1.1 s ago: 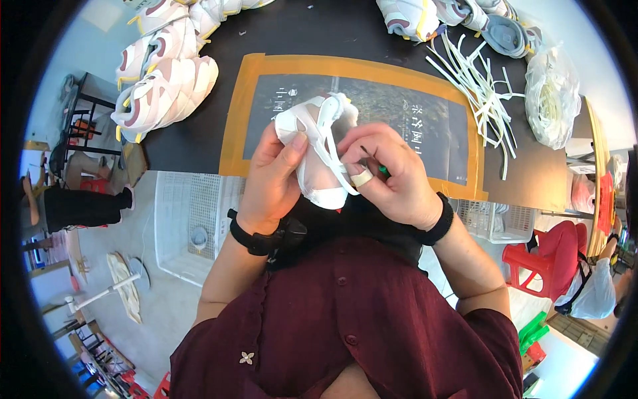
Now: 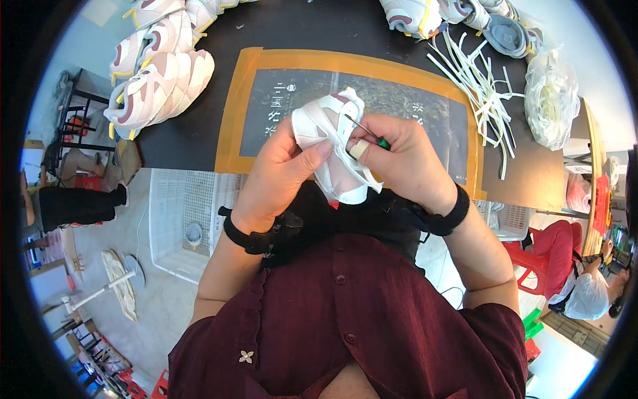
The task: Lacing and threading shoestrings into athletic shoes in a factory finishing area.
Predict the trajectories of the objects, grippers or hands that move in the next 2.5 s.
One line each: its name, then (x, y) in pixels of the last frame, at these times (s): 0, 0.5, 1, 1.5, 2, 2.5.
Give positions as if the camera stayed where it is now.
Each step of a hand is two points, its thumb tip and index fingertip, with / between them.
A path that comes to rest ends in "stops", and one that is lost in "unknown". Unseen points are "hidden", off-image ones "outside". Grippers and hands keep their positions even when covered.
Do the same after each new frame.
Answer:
green-handled lacing awl: (375, 138) (392, 125) (369, 128) (400, 133) (371, 139) (394, 127)
right hand: (352, 148)/(348, 148) (375, 132)/(364, 119) (367, 135)/(360, 129) (372, 136)/(362, 122) (356, 150)/(347, 144) (367, 136)/(369, 138)

